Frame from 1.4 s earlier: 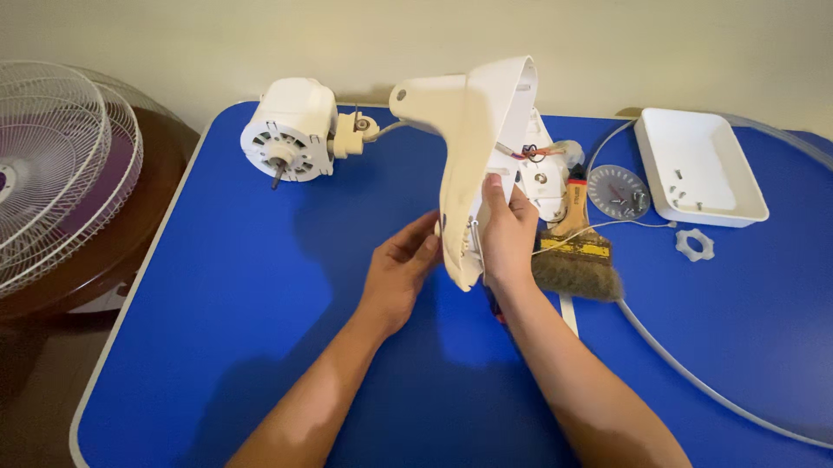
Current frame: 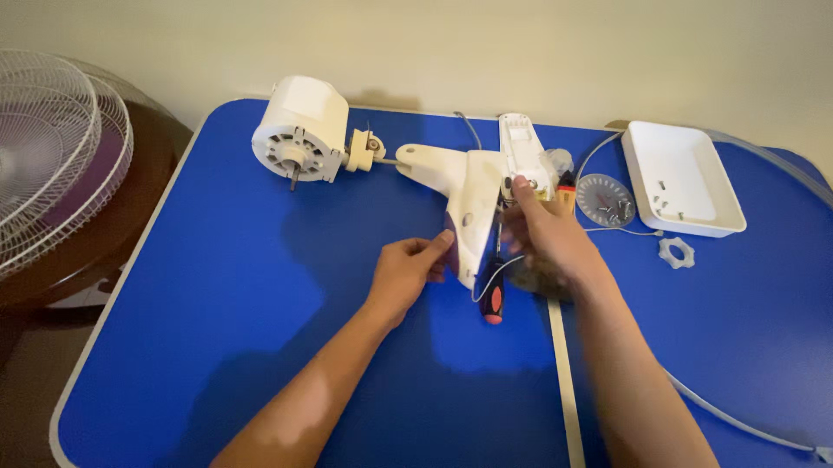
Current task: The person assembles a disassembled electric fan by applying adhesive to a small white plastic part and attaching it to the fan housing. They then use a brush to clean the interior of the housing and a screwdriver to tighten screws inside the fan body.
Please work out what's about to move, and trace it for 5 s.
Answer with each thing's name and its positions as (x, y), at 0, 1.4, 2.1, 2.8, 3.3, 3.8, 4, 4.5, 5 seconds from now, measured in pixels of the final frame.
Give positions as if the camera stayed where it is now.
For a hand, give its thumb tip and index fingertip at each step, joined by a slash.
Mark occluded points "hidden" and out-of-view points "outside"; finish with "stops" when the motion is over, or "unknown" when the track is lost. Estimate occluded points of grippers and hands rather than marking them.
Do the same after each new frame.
white plastic fan housing: (469, 202) (478, 205) (476, 204) (452, 165) (416, 164) (414, 147) (415, 146) (411, 160) (404, 188)
small switch board with wires: hidden hidden hidden (516, 133) (479, 104) (473, 82) (475, 83) (472, 94) (467, 134)
thin white pull cord: (592, 230) (592, 230) (592, 230) (592, 230) (592, 230) (556, 242) (551, 245) (545, 248) (475, 170)
left hand: (447, 235)/(449, 257) (475, 255)/(462, 284) (478, 264)/(457, 280) (436, 221)/(433, 197) (382, 172)/(429, 167) (375, 154)/(424, 148) (377, 155)/(423, 148) (371, 163)/(417, 153) (367, 190)/(416, 185)
right hand: (520, 184)/(503, 224) (511, 211)/(487, 207) (511, 209)/(488, 207) (446, 240)/(452, 239) (473, 232)/(470, 209) (474, 246)/(463, 259) (465, 254)/(453, 266) (481, 257)/(480, 254) (480, 170)/(487, 164)

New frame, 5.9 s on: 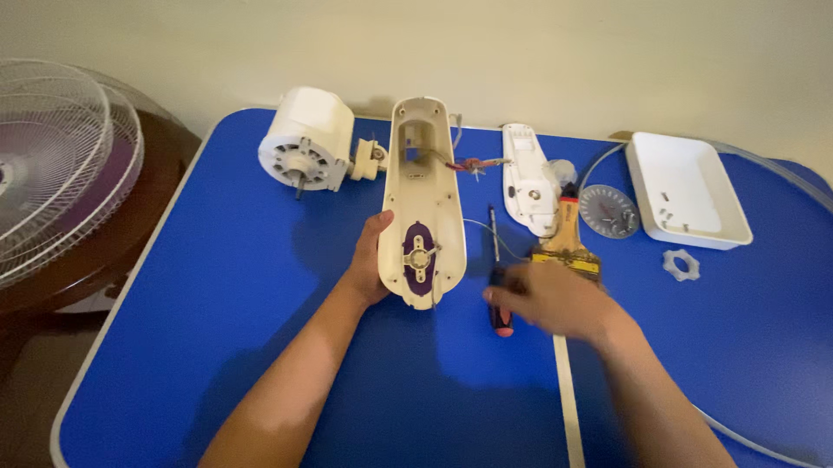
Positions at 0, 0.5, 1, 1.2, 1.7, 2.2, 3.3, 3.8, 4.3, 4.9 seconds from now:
white plastic fan housing: (422, 203) (432, 211) (432, 214) (434, 216) (430, 204) (429, 212) (434, 219) (430, 226) (427, 207) (430, 215)
wide wooden-handled paintbrush: (565, 248) (559, 258) (608, 231) (585, 215) (453, 249) (508, 243) (476, 270) (513, 166) (481, 231) (632, 201)
small switch board with wires: (484, 164) (498, 202) (498, 214) stops
left hand: (387, 211)/(428, 210) (398, 217)/(434, 219) (402, 218)/(433, 224) (405, 219)/(436, 223) (398, 213)/(438, 221) (399, 217)/(434, 220) (406, 219)/(432, 212) (406, 221)/(435, 219) (395, 219)/(434, 221) (398, 215)/(431, 218)
right hand: (493, 289)/(511, 300) (546, 222)/(583, 233) (610, 178)/(620, 188) (644, 156)/(628, 164) (473, 206)/(464, 215) (547, 190)/(534, 196) (474, 227)/(484, 233) (544, 136)/(545, 142) (504, 155)/(493, 180) (696, 178)/(710, 175)

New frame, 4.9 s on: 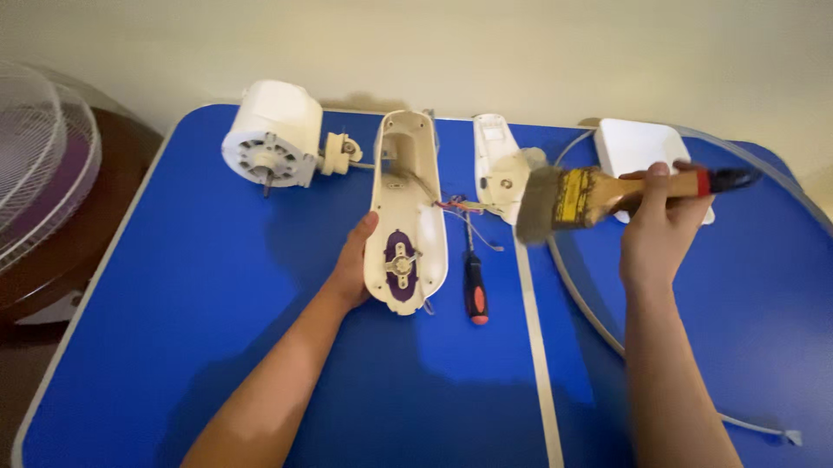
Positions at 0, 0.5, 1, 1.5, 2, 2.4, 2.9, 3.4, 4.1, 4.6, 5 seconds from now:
white plastic fan housing: (405, 213) (409, 221) (411, 221) (410, 222) (412, 223) (410, 222) (405, 219) (400, 213) (386, 208) (404, 214) (409, 219)
wide wooden-handled paintbrush: (601, 194) (679, 185) (717, 168) (705, 162) (706, 173) (692, 181) stops
thin white pull cord: (458, 218) hidden hidden hidden hidden hidden hidden (432, 297) (431, 295) (427, 320) (427, 320)
left hand: (372, 215)/(406, 216) (381, 220)/(401, 207) (381, 220)/(405, 211) (379, 221)/(401, 211) (381, 220)/(404, 212) (378, 218)/(403, 212) (370, 216)/(406, 216) (361, 213)/(403, 209) (345, 210)/(393, 204) (371, 216)/(408, 216) (378, 220)/(410, 220)
right hand: (660, 168)/(673, 165) (736, 199)/(749, 201) (738, 186)/(755, 192) (713, 195)/(721, 182) (731, 208)/(756, 222) (741, 211)/(775, 204) (506, 224)/(504, 216) (430, 305)/(435, 309) (434, 314)/(432, 310) (477, 229)/(495, 194) (466, 194)/(454, 199)

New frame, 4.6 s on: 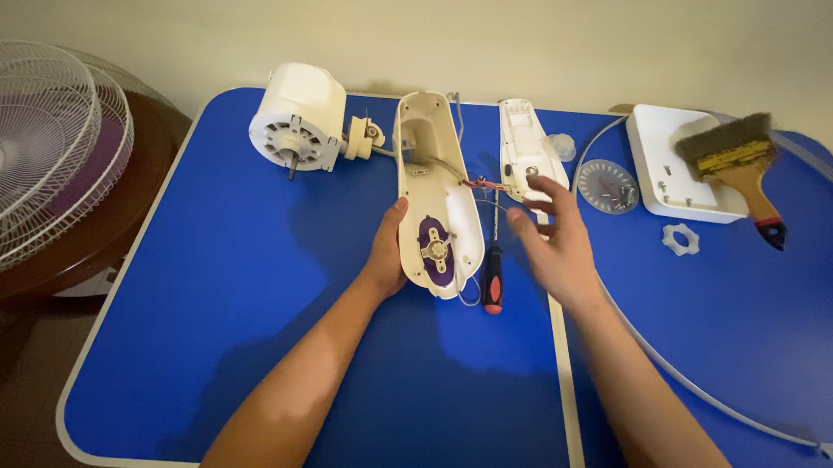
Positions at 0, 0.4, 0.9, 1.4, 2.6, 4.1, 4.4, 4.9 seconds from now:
white plastic fan housing: (435, 198) (439, 203) (439, 202) (433, 197) (427, 198) (425, 184) (450, 179) (473, 176)
small switch board with wires: (495, 186) (497, 193) (501, 194) (477, 224) hidden (505, 234) stops
left hand: (402, 199)/(438, 201) (409, 203)/(440, 204) (412, 203)/(441, 199) (404, 202)/(442, 205) (419, 214)/(435, 197) (404, 198)/(400, 182) (433, 206)/(416, 163) (452, 197)/(436, 169)
right hand: (512, 215)/(532, 179) (500, 179)/(486, 184) (514, 190)/(507, 170) (492, 234)/(489, 190) (448, 182)/(453, 181) (429, 228)/(431, 195) (443, 225)/(445, 198) (548, 168)/(551, 162)

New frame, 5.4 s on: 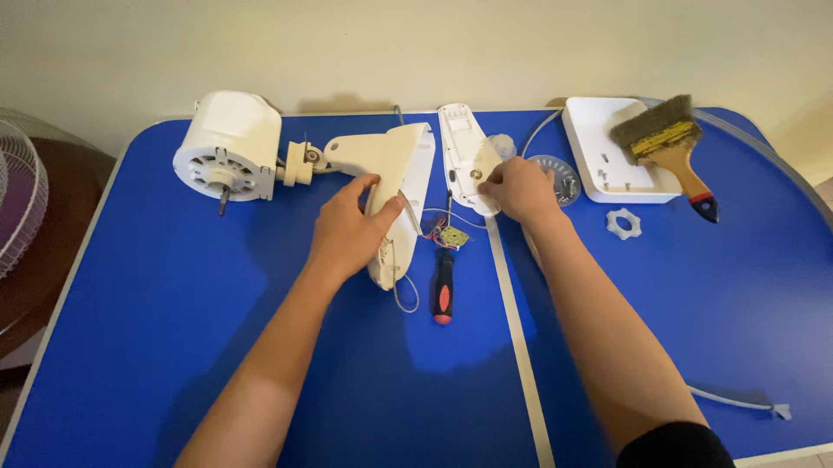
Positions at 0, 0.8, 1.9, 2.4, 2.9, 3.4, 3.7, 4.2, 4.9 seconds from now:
white plastic fan housing: (397, 195) (391, 197) (368, 206) stops
small metal screw: hidden hidden hidden (418, 248) (416, 245) (416, 249) (418, 254) (419, 258) (397, 251)
left hand: (402, 201)/(375, 179) (388, 205)/(370, 185) (402, 215)/(401, 191) (393, 249)/(403, 233) (399, 256)/(403, 241) (406, 264)/(410, 246) (413, 268)/(416, 250) (417, 280)/(418, 266) (389, 256)/(393, 250)
right hand: (483, 192)/(493, 189) (459, 173)/(458, 165) (443, 214)/(441, 207) (439, 242)/(432, 231) (439, 248)/(436, 234) (427, 259)/(427, 250) (426, 260)/(426, 251) (425, 265)/(421, 257) (427, 268)/(444, 296)

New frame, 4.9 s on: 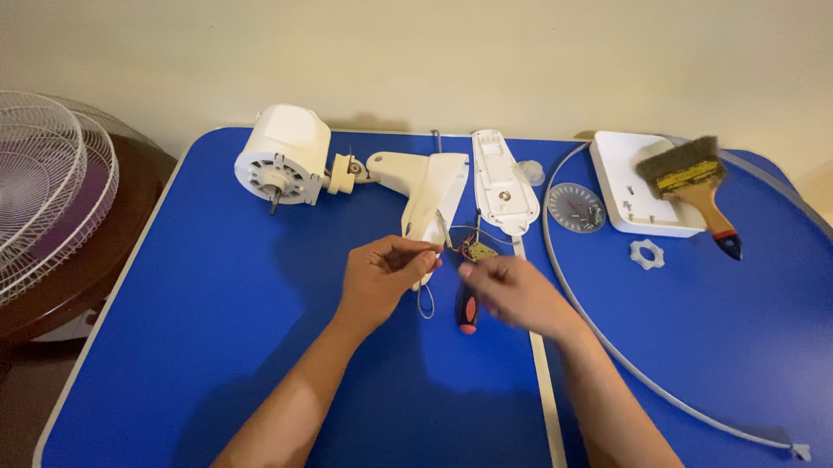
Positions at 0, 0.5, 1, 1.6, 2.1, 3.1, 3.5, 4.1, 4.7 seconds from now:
black and red screwdriver: (467, 299) (475, 288) (579, 299) (524, 282) (525, 282) (488, 278) (496, 292) (491, 303) (489, 296)
small metal screw: (437, 254) (431, 252) (415, 231) (412, 229) (414, 228) (387, 214) (404, 226) (427, 245) (440, 253)
left hand: (430, 258)/(433, 253) (422, 255)/(424, 238) (406, 235)/(412, 221) (405, 235)/(410, 218) (408, 235)/(411, 217) (383, 223)/(373, 203) (395, 228)/(385, 203) (419, 247)/(409, 216) (436, 261)/(423, 218)
right hand: (464, 272)/(477, 301) (460, 294)/(481, 267) (587, 303)/(574, 289) (551, 291)/(513, 267) (546, 292)/(510, 269) (480, 289)/(473, 263) (474, 301)/(462, 255) (464, 296)/(450, 250) (459, 289)/(444, 244)

